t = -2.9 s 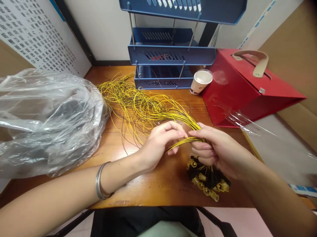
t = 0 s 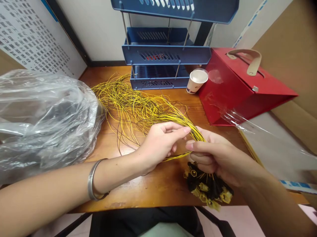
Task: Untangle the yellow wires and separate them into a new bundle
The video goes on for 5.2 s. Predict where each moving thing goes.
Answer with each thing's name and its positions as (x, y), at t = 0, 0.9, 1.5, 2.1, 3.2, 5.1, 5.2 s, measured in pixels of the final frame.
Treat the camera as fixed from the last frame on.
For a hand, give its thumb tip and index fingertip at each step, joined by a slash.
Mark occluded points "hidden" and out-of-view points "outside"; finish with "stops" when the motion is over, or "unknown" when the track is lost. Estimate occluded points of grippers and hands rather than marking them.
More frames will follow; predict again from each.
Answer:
bundle of yellow and black wires with connectors: (163, 117) (163, 116) (166, 118) (167, 116) (165, 108) (167, 114) (167, 114)
left hand: (196, 129)/(188, 137) (185, 130)/(185, 135) (154, 126)/(161, 139) (164, 132)/(163, 138) (128, 106)/(128, 109) unknown
right hand: (182, 144)/(188, 138) (185, 136)/(192, 135) (182, 132)/(191, 136) (184, 149)/(198, 141) (177, 141)/(190, 134) (199, 135)/(215, 135) (196, 136)/(212, 138)

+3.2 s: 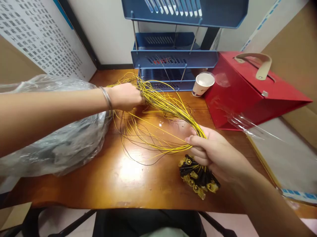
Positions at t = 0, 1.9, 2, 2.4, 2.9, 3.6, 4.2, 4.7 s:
bundle of yellow and black wires with connectors: (171, 111) (173, 116) (173, 117) (165, 102) (168, 110) (166, 110) stops
right hand: (183, 145)/(196, 137) (204, 139)/(221, 140) (202, 140)/(218, 142) (194, 144)/(206, 140) (188, 147)/(199, 144) (196, 132)/(204, 137) (196, 131)/(204, 137) (191, 131)/(200, 133)

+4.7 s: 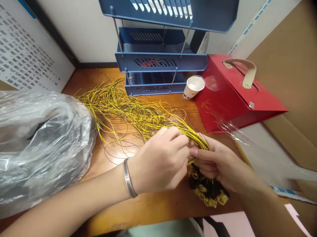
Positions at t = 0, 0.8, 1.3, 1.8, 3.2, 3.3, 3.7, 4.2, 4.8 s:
bundle of yellow and black wires with connectors: (158, 122) (162, 131) (165, 135) (169, 122) (174, 114) (174, 115) (175, 117) (171, 130) (163, 120)
left hand: (188, 158)/(182, 162) (172, 156)/(164, 165) (146, 148)/(139, 158) unknown
right hand: (187, 149)/(195, 148) (200, 145)/(205, 148) (199, 149)/(207, 152) (203, 144)/(210, 149) (215, 138)/(226, 141) (215, 140)/(226, 142) (214, 140)/(224, 144) (209, 143)/(213, 148) (200, 150)/(203, 149)

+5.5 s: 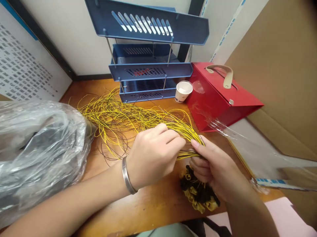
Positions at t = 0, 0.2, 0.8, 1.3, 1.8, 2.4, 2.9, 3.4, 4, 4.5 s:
bundle of yellow and black wires with connectors: (155, 120) (156, 121) (156, 125) (162, 130) (164, 130) (167, 129) (167, 127) (165, 125) stops
left hand: (178, 143)/(180, 146) (185, 147)/(181, 152) (166, 160)/(158, 165) (166, 164)/(145, 164) (154, 146)/(129, 151) (151, 109)/(139, 121) (150, 96)/(134, 114) (136, 81)/(123, 103) (135, 81)/(119, 102) (119, 65)/(111, 90)
right hand: (189, 138)/(196, 148) (189, 139)/(196, 149) (195, 145)/(203, 158) (207, 142)/(213, 152) (204, 137)/(206, 145) (203, 137)/(211, 148) (205, 137)/(208, 146) (205, 137)/(208, 146) (209, 137)/(214, 146) (212, 136)/(218, 146)

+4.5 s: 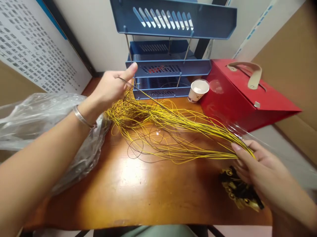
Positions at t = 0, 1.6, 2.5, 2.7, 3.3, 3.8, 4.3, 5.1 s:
bundle of yellow and black wires with connectors: (176, 125) (170, 132) (168, 127) (168, 128) (169, 132) (171, 138) (175, 141) (173, 127)
right hand: (230, 140)/(235, 152) (219, 160)/(231, 163) (195, 160)/(212, 176) (204, 154)/(205, 166) (203, 156)/(205, 177) (211, 168)/(214, 191) (242, 173)/(252, 201) (245, 167)/(254, 193)

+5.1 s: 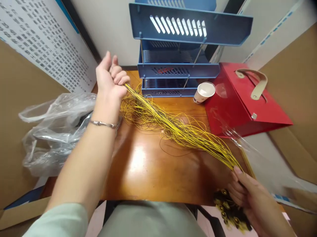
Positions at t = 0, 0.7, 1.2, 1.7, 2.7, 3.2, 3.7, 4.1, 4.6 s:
bundle of yellow and black wires with connectors: (178, 130) (172, 138) (172, 136) (173, 136) (180, 135) (176, 135) (174, 134) stops
right hand: (234, 166)/(238, 186) (217, 170)/(223, 192) (210, 164)/(214, 185) (205, 164)/(206, 182) (223, 163)/(222, 180) (225, 166)/(224, 182) (210, 162)/(211, 181) (207, 163)/(205, 181) (205, 163)/(204, 180)

